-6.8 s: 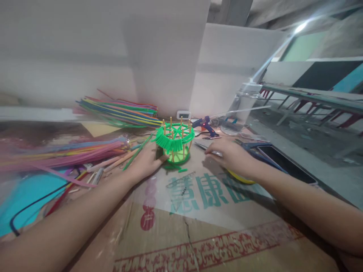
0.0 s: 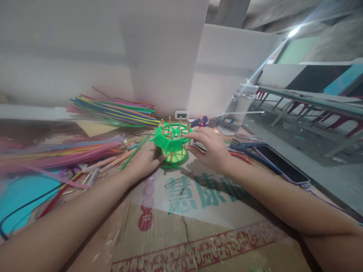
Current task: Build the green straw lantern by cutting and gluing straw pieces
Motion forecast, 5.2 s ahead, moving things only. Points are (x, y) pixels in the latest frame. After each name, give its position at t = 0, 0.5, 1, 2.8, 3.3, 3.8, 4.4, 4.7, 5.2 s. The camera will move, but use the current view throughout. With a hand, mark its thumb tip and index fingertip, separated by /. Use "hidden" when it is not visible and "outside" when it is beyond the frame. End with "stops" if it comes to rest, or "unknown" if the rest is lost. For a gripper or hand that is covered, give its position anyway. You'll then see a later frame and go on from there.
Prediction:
blue hot glue gun: (201, 122) (201, 122) (201, 122) (201, 122) (220, 110) (223, 134) (218, 137) stops
short green straw piece: (185, 142) (182, 162) hidden (174, 167) stops
right hand: (187, 146)/(184, 141) (184, 164)/(184, 165) (182, 168)/(188, 171) (198, 131)/(200, 127) (212, 122)/(209, 123) (207, 144)/(209, 147) (205, 145)/(206, 145) (204, 146)/(201, 140) (204, 148)/(201, 141)

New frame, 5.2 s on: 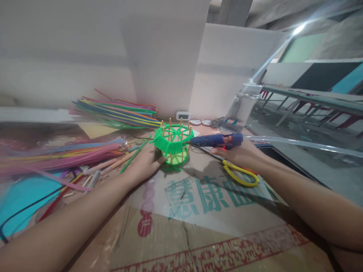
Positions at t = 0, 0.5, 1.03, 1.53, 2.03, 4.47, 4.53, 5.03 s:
blue hot glue gun: (220, 141) (220, 142) (221, 142) (218, 141) (221, 143) (203, 125) stops
right hand: (205, 150)/(202, 143) (206, 152)/(202, 141) (206, 151)/(202, 141) (206, 149)/(205, 140) (206, 151)/(202, 143) (203, 133)/(205, 130) (206, 134)/(209, 129) (181, 174)/(182, 169)

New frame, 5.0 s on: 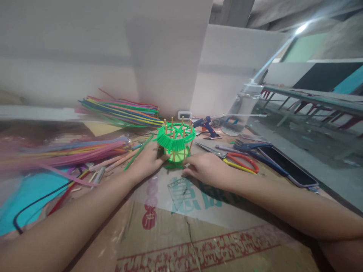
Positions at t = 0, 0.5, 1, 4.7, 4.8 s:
short green straw piece: (181, 168) (192, 149) (187, 145) (184, 143) (184, 143)
left hand: (169, 154)/(171, 149) (169, 154)/(171, 148) (170, 154)/(174, 145) (166, 147)/(166, 143) (165, 146)/(166, 142)
right hand: (183, 171)/(184, 167) (192, 153)/(192, 155) (186, 145)/(191, 152) (214, 133)/(217, 136) (215, 135)/(217, 136)

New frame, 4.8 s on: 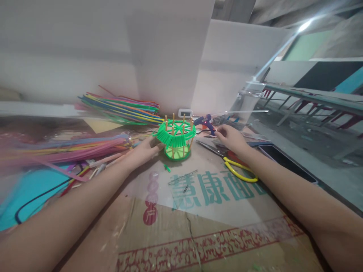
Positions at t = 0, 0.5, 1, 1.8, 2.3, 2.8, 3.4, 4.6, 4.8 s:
long green straw: (138, 151) (128, 168) (130, 164) (128, 79) (223, 190) (246, 166) (229, 167) stops
left hand: (166, 143)/(167, 139) (140, 149)/(138, 153) (139, 154)/(134, 156) (133, 102)/(135, 105) (202, 172)/(198, 178) (187, 190)/(179, 179) (196, 175)/(195, 184) (197, 173)/(194, 171) (197, 172)/(194, 172)
right hand: (216, 133)/(217, 134) (214, 138)/(214, 138) (214, 138)/(213, 138) (222, 123)/(222, 131) (259, 159)/(217, 161) (220, 159)/(209, 158) (206, 167)/(205, 169) stops

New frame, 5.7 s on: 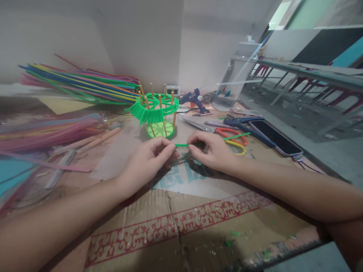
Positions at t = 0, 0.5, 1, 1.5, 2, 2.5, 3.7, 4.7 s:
long green straw: (212, 141) (211, 142) (212, 143) (216, 147) (215, 147) (217, 146) (218, 143) (229, 146)
left hand: (177, 146)/(174, 154) (177, 147)/(174, 155) (178, 148)/(175, 155) (181, 153)/(178, 154) (180, 151)/(178, 153) (179, 147)/(175, 155) (176, 151)/(176, 133) (188, 146)/(189, 143)
right hand: (190, 147)/(189, 149) (191, 148)/(192, 151) (187, 149)/(179, 148) (188, 149)/(181, 149) (188, 149)/(181, 149) (191, 147)/(188, 148) (195, 142)/(195, 145) (192, 140)/(193, 144)

